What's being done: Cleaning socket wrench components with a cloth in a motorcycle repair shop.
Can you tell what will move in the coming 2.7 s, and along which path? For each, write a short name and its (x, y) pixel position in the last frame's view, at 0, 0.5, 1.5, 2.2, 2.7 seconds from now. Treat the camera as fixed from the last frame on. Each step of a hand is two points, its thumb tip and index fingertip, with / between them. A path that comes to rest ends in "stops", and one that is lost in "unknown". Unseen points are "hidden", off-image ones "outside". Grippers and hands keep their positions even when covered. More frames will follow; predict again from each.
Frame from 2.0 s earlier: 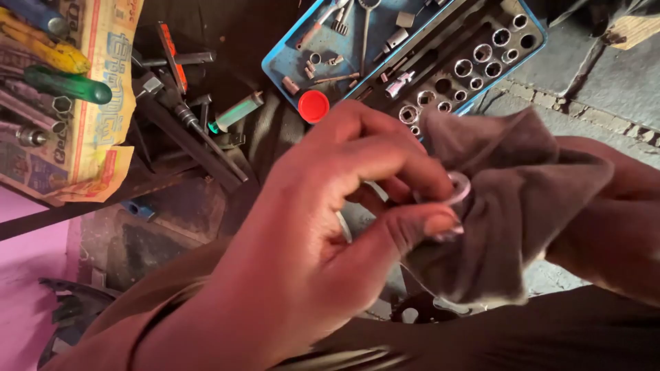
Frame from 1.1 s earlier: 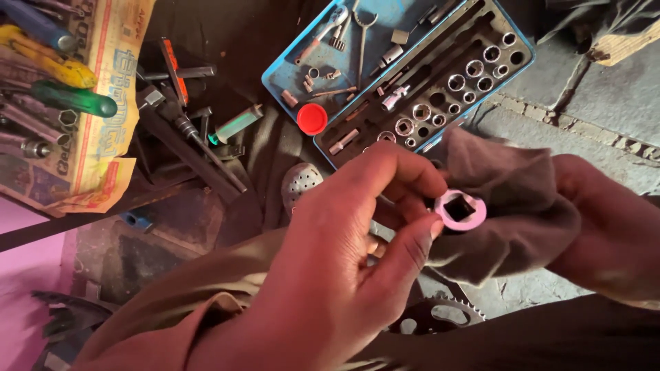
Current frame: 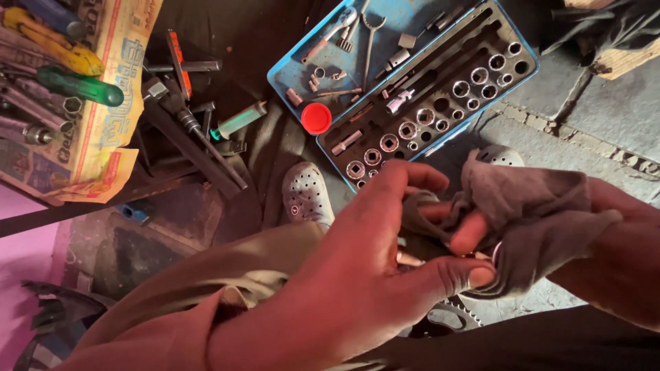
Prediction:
large chrome socket: (489, 255) (503, 256) (524, 258) hidden hidden
grey-brown cleaning cloth: (526, 225) (538, 236) (580, 237) (591, 313) (565, 340)
left hand: (487, 273)/(439, 190) (481, 286)/(440, 180) (447, 252)/(425, 280) (506, 312)/(554, 219) (517, 327)/(529, 310)
right hand: (524, 239)/(465, 229) (513, 264)/(488, 245) (464, 232)/(447, 221) (528, 300)/(519, 267) (511, 337)/(523, 291)

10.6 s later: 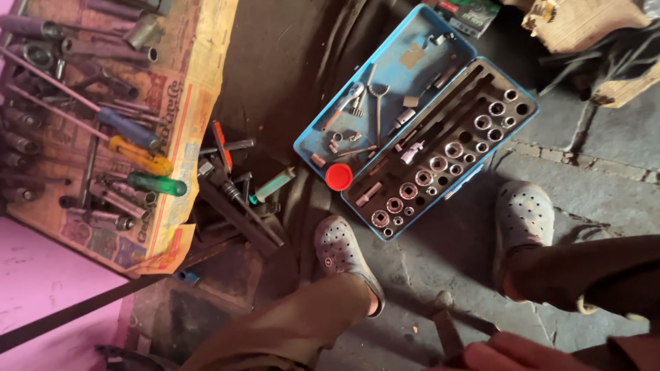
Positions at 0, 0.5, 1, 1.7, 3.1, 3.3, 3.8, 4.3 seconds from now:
large chrome socket: hidden hidden hidden (501, 290) (446, 245) (421, 241) (386, 247) (388, 236)
grey-brown cleaning cloth: hidden hidden (456, 306) (450, 244) (424, 223) (452, 258) (449, 268) (441, 261)
right hand: outside/(510, 352) outside/(520, 349) (462, 370)/(412, 293) (468, 207)/(455, 210) (444, 279)/(426, 241) (450, 258)/(459, 258) (465, 272)/(466, 286) (477, 295)/(439, 263)

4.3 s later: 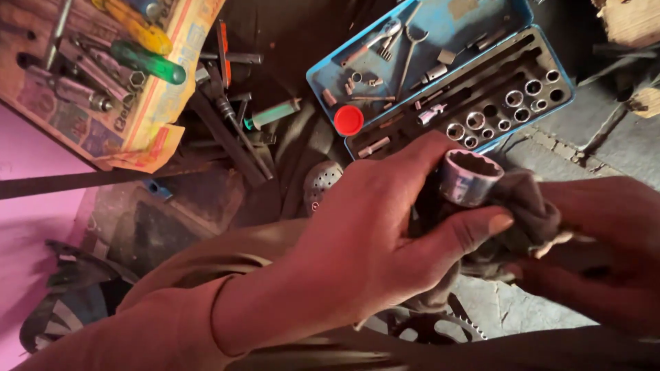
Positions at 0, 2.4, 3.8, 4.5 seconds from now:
large chrome socket: (469, 178) (507, 230) (519, 283) (497, 238)
grey-brown cleaning cloth: (500, 227) hidden (527, 246) (509, 209)
left hand: (505, 228)/(472, 182) (527, 249)/(489, 240) (531, 316)/(489, 248) (496, 202)/(480, 247)

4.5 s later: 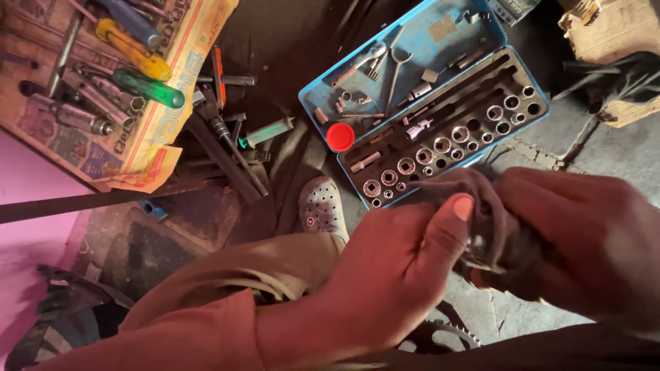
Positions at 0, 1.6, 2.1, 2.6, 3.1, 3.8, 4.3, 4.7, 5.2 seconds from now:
large chrome socket: (474, 243) (473, 210) (471, 216) (483, 225) (468, 230) (461, 244) (469, 251) (474, 195) (473, 191)
grey-brown cleaning cloth: (487, 216) (537, 204) (529, 203) (518, 202) (505, 200) (512, 185) (520, 185) (530, 168) (523, 172)
left hand: (470, 211)/(461, 253) (493, 252)/(474, 196) (472, 242)/(469, 199) (449, 245)/(473, 195) (482, 243)/(476, 188) (485, 284)/(471, 221) (502, 291)/(489, 219) (490, 225)/(467, 228) (451, 173)/(459, 196)
right hand: (471, 265)/(490, 215) (518, 250)/(492, 202) unknown

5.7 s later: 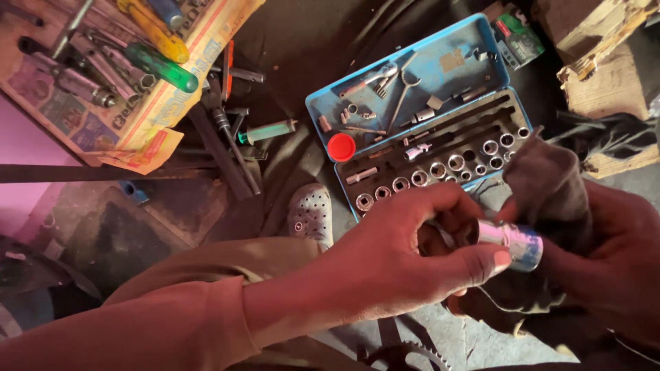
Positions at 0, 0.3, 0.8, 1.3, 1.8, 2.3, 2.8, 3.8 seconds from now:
large chrome socket: (510, 245) (503, 245) (498, 253) (474, 252) (487, 260) (475, 236) (475, 224) (490, 247)
grey-brown cleaning cloth: (541, 211) (542, 211) (508, 282) (483, 231) (489, 228) (522, 205) (557, 203) (498, 215)
left hand: (504, 253)/(490, 243) (505, 245)/(491, 243) (502, 279)/(480, 239) (470, 221)/(458, 234) (484, 234)/(463, 248) (464, 214)/(462, 224) (450, 180)/(468, 214) (477, 201)/(485, 245)
right hand: (514, 239)/(510, 218) (511, 243)/(510, 216) (481, 248)/(455, 239) (479, 251)/(460, 256) (470, 261)/(469, 262) (499, 229)/(484, 220) (541, 238)/(524, 168) (527, 302)/(497, 268)

